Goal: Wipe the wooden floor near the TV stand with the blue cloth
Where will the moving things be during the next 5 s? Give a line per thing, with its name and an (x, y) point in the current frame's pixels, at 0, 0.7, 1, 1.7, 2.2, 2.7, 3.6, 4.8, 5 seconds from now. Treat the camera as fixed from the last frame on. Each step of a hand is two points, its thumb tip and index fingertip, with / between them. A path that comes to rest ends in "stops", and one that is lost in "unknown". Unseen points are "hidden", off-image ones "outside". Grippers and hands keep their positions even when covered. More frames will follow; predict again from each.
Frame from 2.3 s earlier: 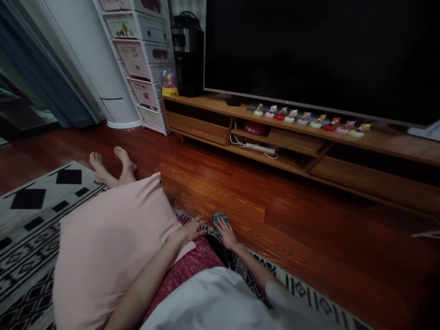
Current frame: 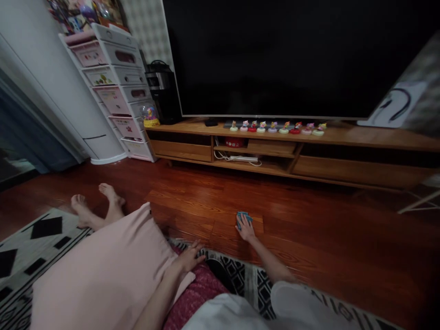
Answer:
blue cloth: (243, 220) (235, 217) (226, 243) (224, 239) (223, 220) (229, 242) (222, 232) (230, 235) (234, 247)
right hand: (236, 226)/(236, 217) (227, 222)/(228, 213) (220, 258)/(217, 242) (218, 252)/(215, 238) (217, 227)/(217, 217) (223, 254)/(220, 240) (215, 244)/(214, 231) (222, 245)/(222, 233) (227, 259)/(225, 245)

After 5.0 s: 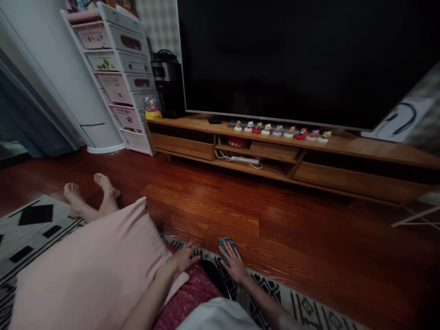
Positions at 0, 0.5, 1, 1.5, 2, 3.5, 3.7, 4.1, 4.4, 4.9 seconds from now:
blue cloth: (228, 247) (228, 223) (239, 229) (233, 244) (235, 220) (233, 222) (224, 215) (210, 228) (211, 229) (209, 223)
left hand: (200, 259)/(201, 246) (200, 258)/(201, 246) (200, 259)/(202, 246) (201, 259)/(201, 246) (200, 258)/(201, 245) (199, 259)/(201, 247) (200, 259)/(201, 247) (201, 256)/(204, 240) (205, 252)/(210, 232) (213, 234)/(213, 218)
right hand: (220, 259)/(219, 245) (219, 230)/(220, 220) (230, 233)/(231, 224) (225, 253)/(225, 240) (227, 225)/(230, 217) (225, 228)/(226, 218) (215, 219)/(218, 210) (209, 240)/(208, 223) (238, 229)/(233, 219) (242, 231)/(237, 220)

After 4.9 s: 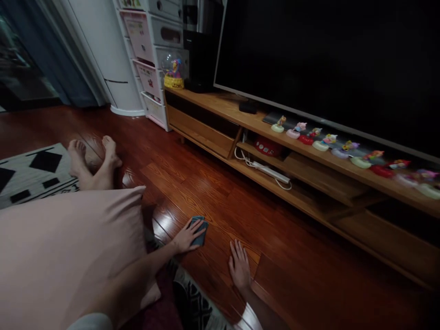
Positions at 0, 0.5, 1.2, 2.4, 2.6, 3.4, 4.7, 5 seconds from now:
blue cloth: (198, 230) (183, 211) (182, 208) (204, 235) (173, 213) (171, 215) (189, 220) (175, 219)
left hand: (198, 245)/(205, 227) (199, 229)/(197, 214) (181, 217)/(189, 205) (199, 244)/(210, 236) (175, 223)/(184, 211) (171, 224)/(179, 212) (185, 230)/(192, 220) (176, 229)/(182, 219)

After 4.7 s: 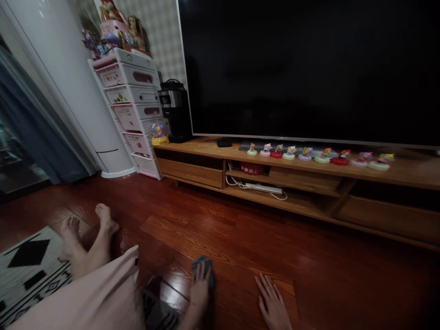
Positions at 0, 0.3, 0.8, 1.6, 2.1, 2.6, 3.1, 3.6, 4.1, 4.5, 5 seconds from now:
blue cloth: (203, 270) (187, 276) (205, 265) (205, 283) (183, 265) (212, 278) (212, 283) (168, 266) (234, 299) (169, 268) (233, 294)
left hand: (202, 286)/(206, 270) (192, 289)/(195, 272) (209, 278)/(213, 264) (207, 303)/(215, 286) (184, 279)/(190, 261) (212, 296)/(218, 277) (213, 304)/(220, 283) (175, 275)/(176, 258) (232, 319)/(242, 299) (176, 276)/(177, 260) (228, 311)/(240, 294)

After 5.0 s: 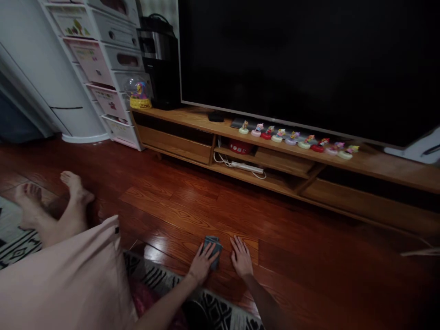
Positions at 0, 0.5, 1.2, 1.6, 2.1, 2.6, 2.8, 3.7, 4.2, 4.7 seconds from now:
blue cloth: (212, 250) (171, 234) (154, 234) (209, 249) (158, 233) (215, 251) (199, 243) (219, 245) (230, 250) (212, 274)
left hand: (207, 262)/(218, 250) (173, 245)/(177, 231) (161, 240)/(160, 227) (203, 260)/(215, 248) (165, 241)/(163, 227) (211, 265)/(221, 251) (200, 259)/(207, 243) (165, 284)/(171, 262) stops
right hand: (235, 252)/(230, 237) (235, 252)/(230, 237) (235, 252)/(230, 238) (235, 252)/(230, 238) (235, 252)/(230, 238) (235, 252)/(230, 238) (235, 251)/(230, 238) (202, 255)/(209, 237) (214, 254)/(221, 240) (202, 291)/(204, 269)

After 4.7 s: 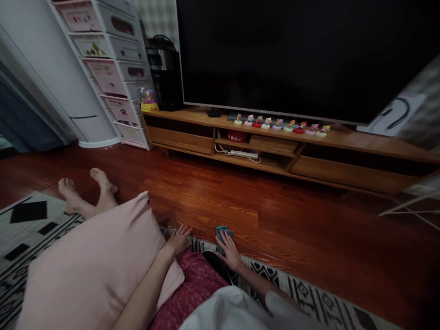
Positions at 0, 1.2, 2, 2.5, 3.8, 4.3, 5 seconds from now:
blue cloth: (223, 238) (213, 222) (214, 223) (223, 223) (223, 239) (221, 224) (224, 218)
right hand: (216, 252)/(216, 236) (207, 233)/(205, 221) (207, 234)/(206, 222) (216, 232)/(215, 221) (219, 252)/(216, 238) (215, 234)/(213, 223) (217, 228)/(217, 218)

